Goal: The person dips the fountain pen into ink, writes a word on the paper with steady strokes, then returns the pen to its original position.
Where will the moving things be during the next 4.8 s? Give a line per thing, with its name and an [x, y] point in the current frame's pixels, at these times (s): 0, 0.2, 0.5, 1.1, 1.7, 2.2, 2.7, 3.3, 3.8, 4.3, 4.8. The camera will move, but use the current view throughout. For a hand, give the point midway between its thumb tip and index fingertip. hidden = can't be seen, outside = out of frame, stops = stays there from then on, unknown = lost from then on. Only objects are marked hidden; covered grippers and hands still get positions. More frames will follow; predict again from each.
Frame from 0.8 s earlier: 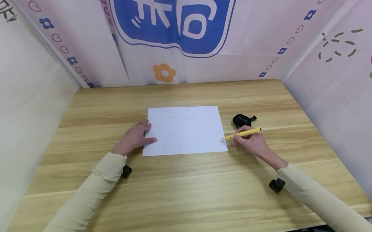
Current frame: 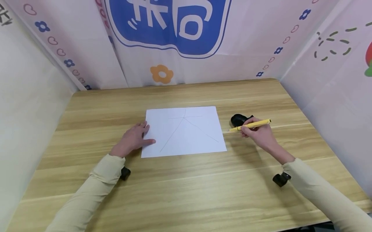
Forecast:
yellow fountain pen: [249, 126] [253, 123] [258, 121] [263, 119] [259, 120] [259, 120] [261, 117] [258, 123] [256, 125] [253, 122] [250, 117]
right hand: [236, 127] [240, 124] [245, 122] [252, 125] [252, 124] [253, 124] [255, 122] [253, 127] [252, 129] [249, 125] [245, 119]

